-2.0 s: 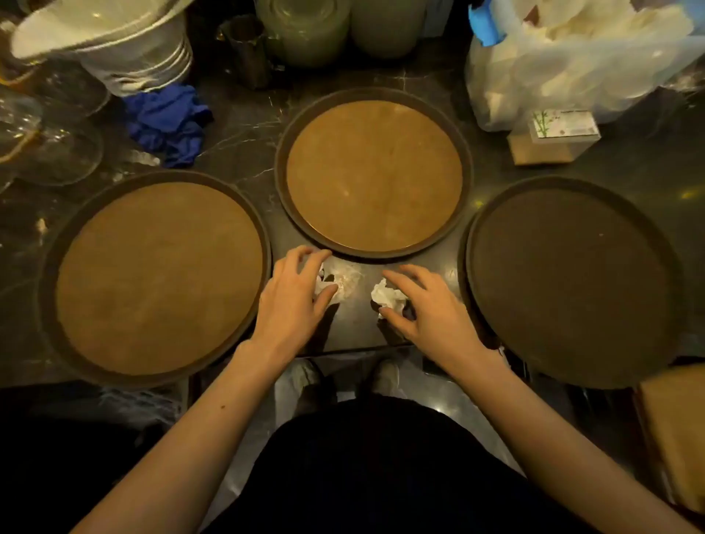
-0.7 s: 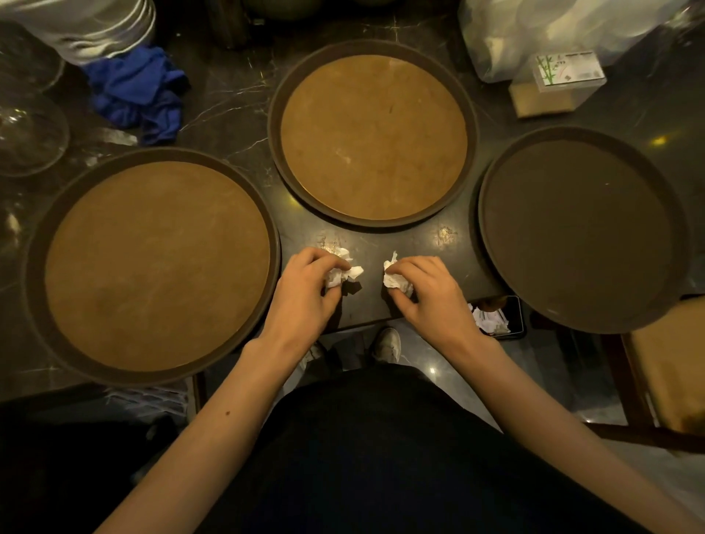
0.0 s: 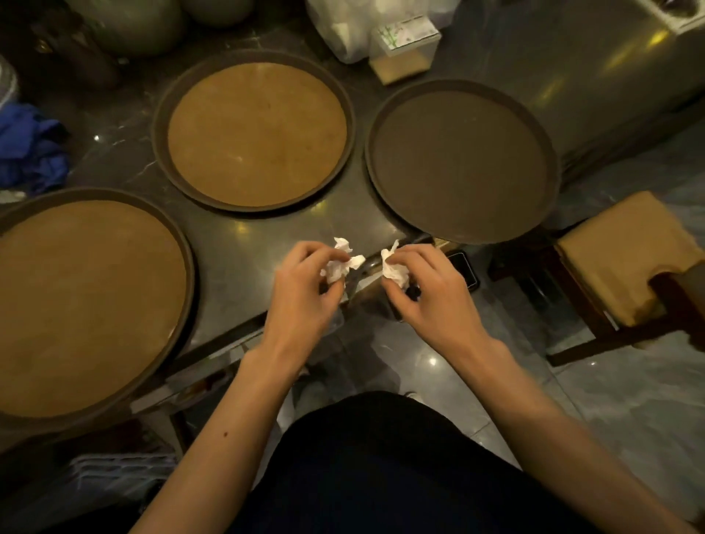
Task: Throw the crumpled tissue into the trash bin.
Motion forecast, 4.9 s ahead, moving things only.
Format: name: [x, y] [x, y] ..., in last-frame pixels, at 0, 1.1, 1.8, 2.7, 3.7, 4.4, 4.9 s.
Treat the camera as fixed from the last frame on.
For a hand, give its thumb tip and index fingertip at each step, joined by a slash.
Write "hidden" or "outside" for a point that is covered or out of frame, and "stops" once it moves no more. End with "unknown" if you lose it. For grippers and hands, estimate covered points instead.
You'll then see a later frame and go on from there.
crumpled white tissue: [342, 262] [586, 386] [654, 371] [504, 301] [442, 283] [442, 289] [478, 283]
crumpled white tissue: [393, 266] [661, 417] outside [543, 291] [468, 277] [467, 281] [496, 278]
left hand: [341, 277]/[349, 258] [580, 398]/[600, 382] [652, 385]/[662, 367] [509, 308]/[506, 296] [447, 286]/[443, 281] [450, 290]/[439, 282] [487, 285]/[475, 279]
right hand: [389, 281]/[388, 263] [641, 428]/[653, 416] [698, 387]/[700, 371] [540, 298]/[539, 288] [468, 282]/[466, 272] [470, 284]/[465, 274] [503, 280]/[495, 272]

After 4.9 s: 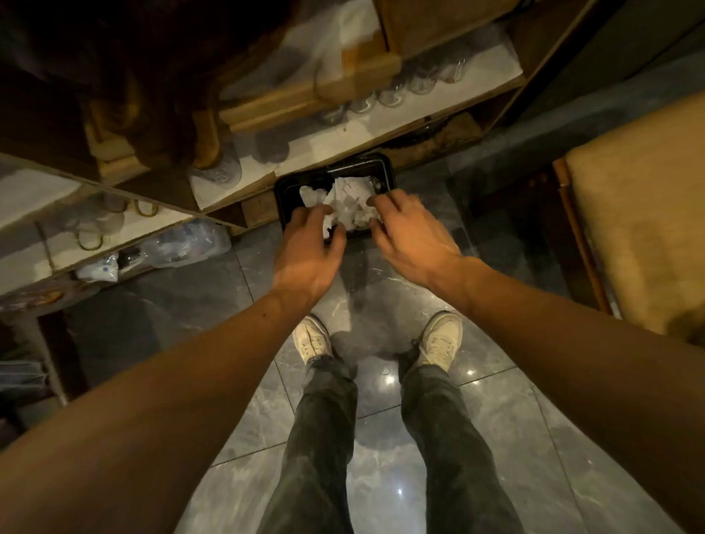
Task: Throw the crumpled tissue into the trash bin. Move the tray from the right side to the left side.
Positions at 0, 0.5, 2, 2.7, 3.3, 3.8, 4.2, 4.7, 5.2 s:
left hand: [342, 226]/[332, 210] [248, 304]/[237, 250] unknown
right hand: [373, 221]/[372, 201] [328, 235]/[329, 152] unknown

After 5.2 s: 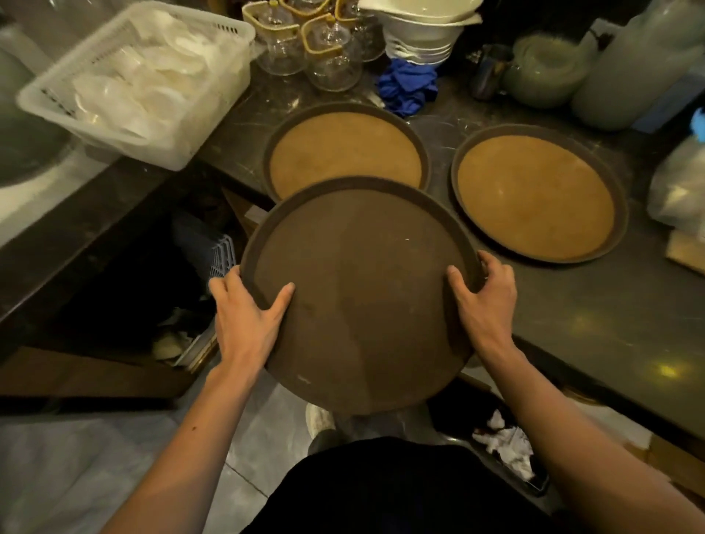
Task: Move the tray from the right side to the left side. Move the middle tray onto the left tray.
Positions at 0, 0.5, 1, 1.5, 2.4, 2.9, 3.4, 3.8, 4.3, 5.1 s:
dark brown round tray: [361, 294] [333, 246] [349, 193] [348, 169] [345, 174] [344, 174] [343, 171] [335, 166] stops
left hand: [289, 280]/[236, 264] [264, 228]/[223, 214] [282, 169]/[245, 159] [278, 150]/[261, 138] [265, 162]/[259, 146] [268, 160]/[259, 143] [277, 159]/[266, 137] [336, 129]/[337, 117] [423, 125]/[428, 112] [505, 179]/[499, 161]
right hand: [451, 264]/[479, 248] [414, 221]/[443, 211] [422, 166]/[441, 162] [423, 153]/[437, 146] [427, 160]/[436, 151] [423, 168]/[437, 150] [417, 177]/[435, 158] [421, 156]/[442, 140] [479, 161]/[506, 144] [599, 208]/[625, 193]

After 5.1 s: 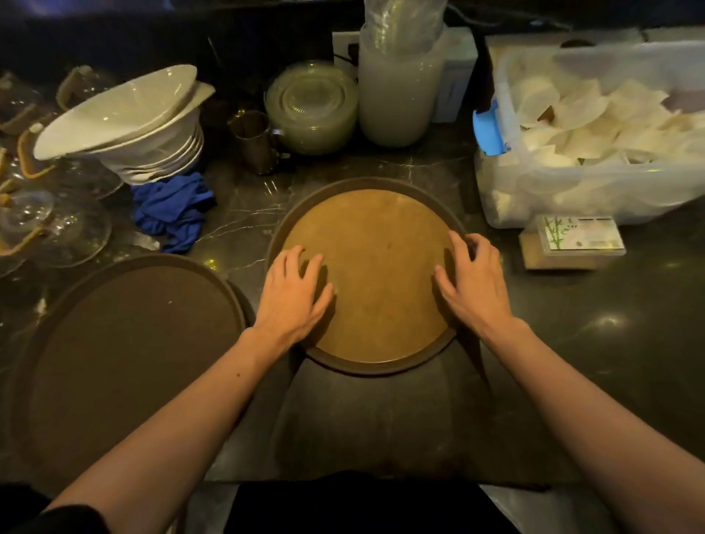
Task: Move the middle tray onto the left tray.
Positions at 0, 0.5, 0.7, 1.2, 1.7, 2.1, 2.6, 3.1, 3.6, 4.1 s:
round tray with tan liner: [369, 275] [369, 275] [369, 275] [381, 304] [356, 319] [242, 376] [104, 435] [120, 389] [124, 384] [125, 385]
left hand: [328, 286]/[314, 259] [313, 278]/[292, 253] [317, 279]/[289, 251] [335, 313]/[290, 262] [302, 333]/[249, 270] [178, 395]/[118, 325] [37, 458]/outside [55, 416]/outside [64, 410]/[2, 388] [65, 408]/[13, 388]
right hand: [438, 266]/[455, 233] [442, 265]/[467, 235] [441, 264]/[472, 232] [451, 285]/[488, 250] [440, 292]/[483, 255] [338, 343]/[388, 299] [203, 380]/[245, 325] [197, 338]/[226, 287] [202, 332]/[221, 282] [212, 337]/[230, 291]

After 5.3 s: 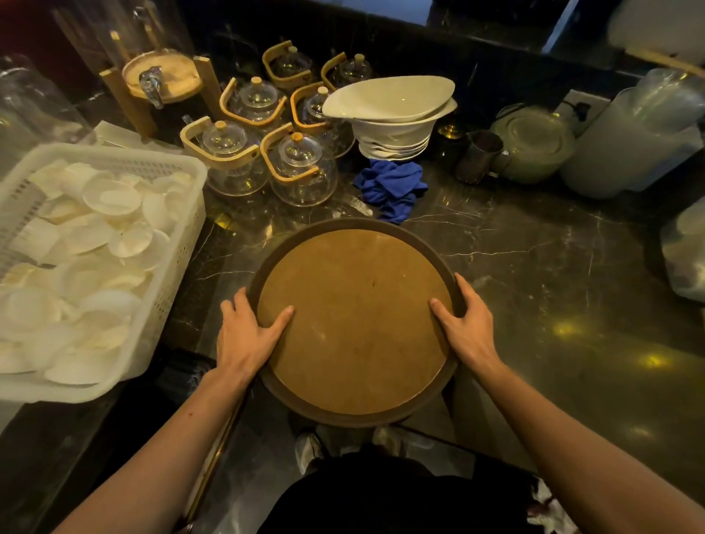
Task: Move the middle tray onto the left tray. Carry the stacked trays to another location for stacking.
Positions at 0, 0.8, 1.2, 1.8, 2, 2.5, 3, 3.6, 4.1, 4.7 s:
round tray with tan liner: [354, 322] [340, 351] outside hidden hidden hidden hidden hidden hidden hidden
left hand: [294, 308]/[241, 287] [243, 379]/[154, 367] outside unknown
right hand: [432, 299]/[460, 274] [426, 275]/[440, 224] [302, 398]/[279, 308] unknown

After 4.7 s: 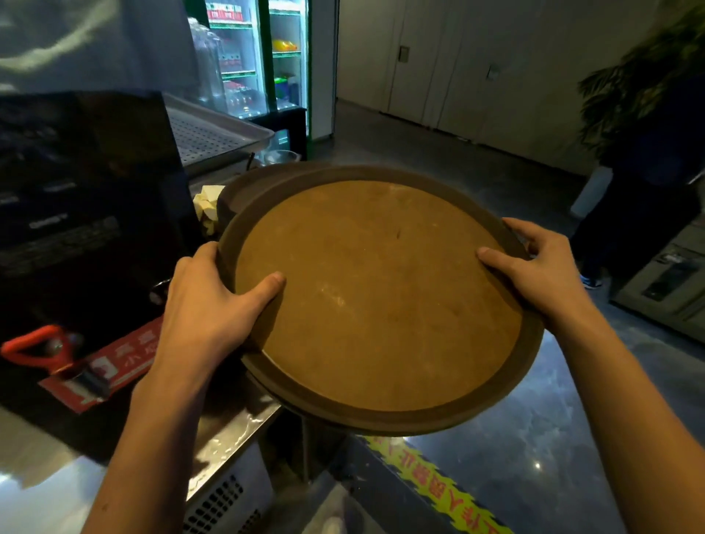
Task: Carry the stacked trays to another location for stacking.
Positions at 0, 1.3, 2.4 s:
round tray with tan liner: [380, 297] [327, 206] [319, 212]
left hand: [284, 270]/[229, 236] [277, 199]/[238, 209] [295, 201]/[261, 189]
right hand: [480, 244]/[503, 212] [359, 166]/[364, 156] [381, 181]/[385, 174]

